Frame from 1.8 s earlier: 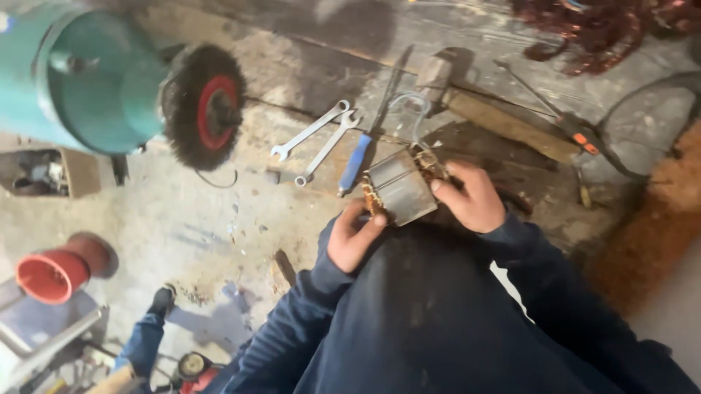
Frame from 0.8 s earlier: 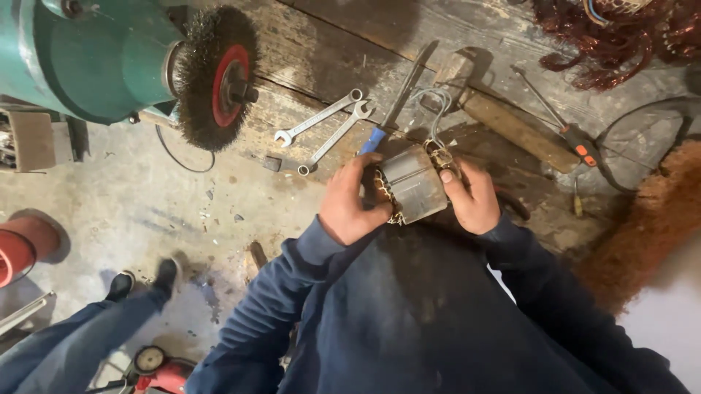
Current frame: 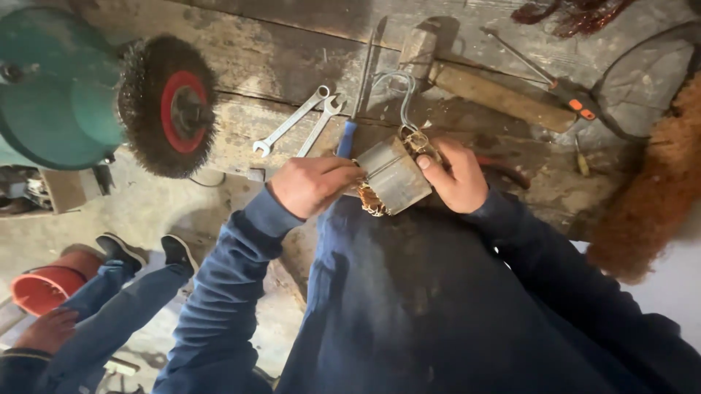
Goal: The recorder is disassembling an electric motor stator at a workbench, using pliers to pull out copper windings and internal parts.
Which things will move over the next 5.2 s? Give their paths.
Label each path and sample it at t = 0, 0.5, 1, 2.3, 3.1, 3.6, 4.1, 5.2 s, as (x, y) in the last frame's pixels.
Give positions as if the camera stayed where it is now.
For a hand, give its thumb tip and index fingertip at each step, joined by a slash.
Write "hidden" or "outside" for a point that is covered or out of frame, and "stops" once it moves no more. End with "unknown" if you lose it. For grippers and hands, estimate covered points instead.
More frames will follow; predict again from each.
motor stator with copper windings: (394, 176) (396, 178) (391, 176) (395, 174) (398, 196) stops
piece of white binding string: hidden (360, 186) (323, 170) (331, 113) stops
left hand: (347, 186)/(361, 172) (354, 187)/(362, 180) (321, 166)/(321, 162) (323, 130)/(320, 129) (356, 205)/(356, 187) (355, 186)/(353, 176) (359, 196)/(357, 182) (317, 198)/(321, 201)
right hand: (421, 159)/(420, 150) (421, 163)/(426, 160) (422, 166)/(421, 154) (428, 168)/(423, 154) (436, 208)/(423, 185) (432, 207)/(422, 187) (433, 210)/(423, 192) (422, 203)/(418, 187)

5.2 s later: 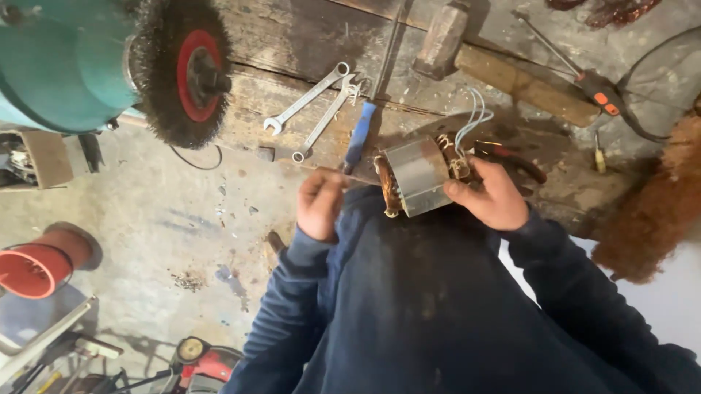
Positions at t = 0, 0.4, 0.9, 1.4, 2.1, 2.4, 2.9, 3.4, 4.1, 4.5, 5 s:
motor stator with copper windings: (419, 176) (424, 182) (431, 183) (451, 199) (452, 190) (473, 192) (462, 188) (460, 183) (448, 198) stops
small tangle of white string: hidden hidden hidden (426, 206) (394, 190) hidden hidden hidden (403, 171) (398, 183) (392, 196)
left hand: (335, 177)/(338, 181) (373, 173)/(382, 158) (380, 173)/(383, 167) (415, 196)/(426, 196) (375, 174)/(397, 178) (463, 205)/(440, 193) (433, 201)/(433, 197) (441, 192)/(428, 193) (413, 182)/(410, 164) (420, 214)/(419, 201) (420, 208)/(423, 195)
right hand: (445, 189)/(441, 172) (453, 194)/(445, 178) (469, 154)/(445, 159) (491, 151)/(450, 148) (500, 152)/(463, 145) (508, 151)/(466, 142) (499, 150)/(464, 143) (500, 149)/(463, 142) (495, 161)/(453, 151) (494, 157)/(455, 149) (489, 152)/(445, 152)

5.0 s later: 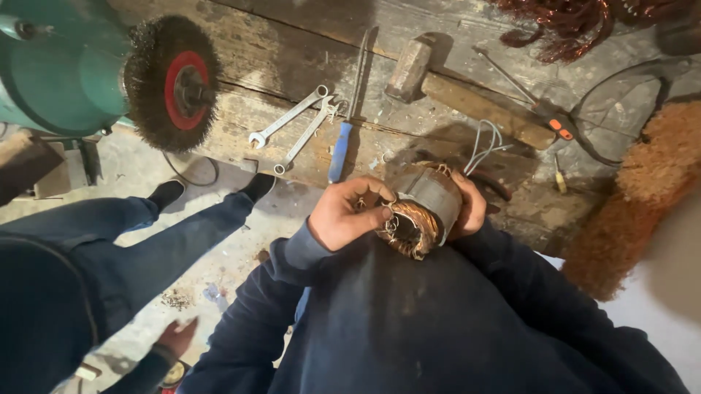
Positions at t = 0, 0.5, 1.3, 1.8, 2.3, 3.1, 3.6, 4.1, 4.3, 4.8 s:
motor stator with copper windings: (421, 209) (420, 208) (425, 211) (420, 210) (418, 213) (411, 205) (392, 187) (398, 173) (409, 176) (413, 180)
small tangle of white string: (361, 204) (362, 203) (371, 209) hidden hidden hidden hidden hidden hidden (394, 194)
left hand: (387, 215)/(390, 203) (384, 214)/(386, 210) (394, 221)/(386, 209) (386, 212)/(384, 207) (375, 218)/(388, 208) (368, 197)/(367, 197) (377, 216)/(378, 197) (376, 206)/(373, 196) (340, 181)/(339, 175) (392, 194)/(393, 164)
right hand: (457, 169)/(418, 169) (453, 171)/(417, 167) (455, 173)/(419, 170) (455, 175)/(420, 170) (451, 174)/(419, 169) (453, 174)/(421, 170) (425, 194)/(420, 183) (400, 212)/(410, 193) (390, 207)/(408, 199) (429, 203)/(438, 177)

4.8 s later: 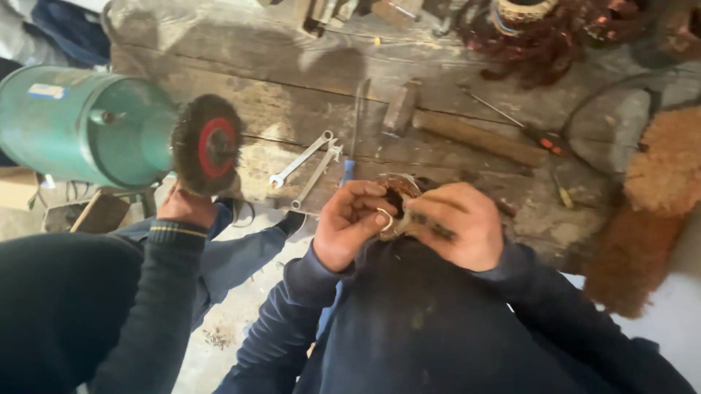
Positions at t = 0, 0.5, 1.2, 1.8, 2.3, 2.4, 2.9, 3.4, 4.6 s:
motor stator with copper windings: (396, 204) (396, 197) (384, 208) (378, 212) (380, 219) (378, 216) (373, 215) stops
small tangle of white string: (384, 219) (479, 197) (497, 174) stops
left hand: (380, 218)/(379, 192) (392, 225)/(401, 184) (356, 203)/(358, 193) (359, 209)/(355, 196) (358, 214)/(360, 208) (353, 214)/(355, 205) (357, 207)/(360, 199) (343, 218)/(344, 202) (346, 204)/(344, 193)
right hand: (414, 223)/(414, 198) (484, 203)/(480, 191) (409, 218)/(410, 195) (384, 207)/(374, 194) (386, 223)/(384, 212) (383, 220)/(384, 211) (377, 208)/(370, 198) (384, 199)/(383, 190) (381, 211)/(373, 192)

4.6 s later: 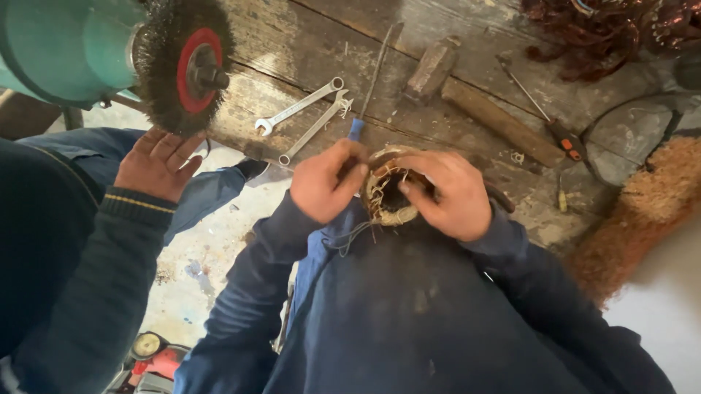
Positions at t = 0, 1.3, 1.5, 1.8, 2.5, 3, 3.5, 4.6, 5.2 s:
motor stator with copper windings: (393, 187) (392, 188) (391, 186) (395, 186) (391, 185) (412, 197) (400, 179) (474, 251) (427, 216)
left hand: (365, 170)/(362, 156) (361, 215)/(370, 201) (364, 217)/(370, 202) (374, 202)/(372, 193) (358, 209)/(379, 204) (418, 232)/(429, 161) (396, 197)/(399, 140) (444, 272)/(452, 196) (392, 203)/(393, 160)
right hand: (405, 185)/(402, 163) (393, 227)/(397, 160) (393, 227)/(396, 161) (393, 227)/(396, 161) (391, 226)/(401, 156) (405, 221)/(424, 154) (392, 221)/(416, 144) (472, 288)/(500, 205) (444, 276)/(474, 184)

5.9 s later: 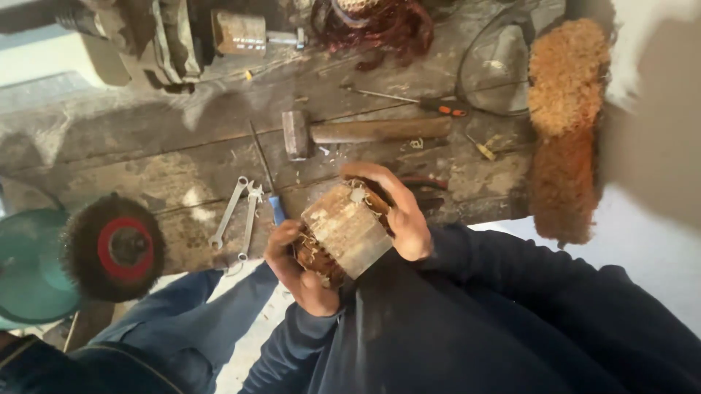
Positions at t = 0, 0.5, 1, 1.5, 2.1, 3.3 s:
motor stator with copper windings: (344, 231) (354, 232) (358, 232) (353, 230) (356, 234) (328, 233)
left hand: (315, 265)/(295, 235) (379, 276)/(321, 250) (362, 265)/(304, 225) (368, 268)/(295, 225) (368, 272)/(303, 230) (318, 267)/(288, 233)
right hand: (391, 223)/(348, 180) (406, 184)/(357, 180) (394, 181)/(354, 190) (408, 181)/(358, 171) (399, 170)/(353, 190) (373, 207)/(333, 182)

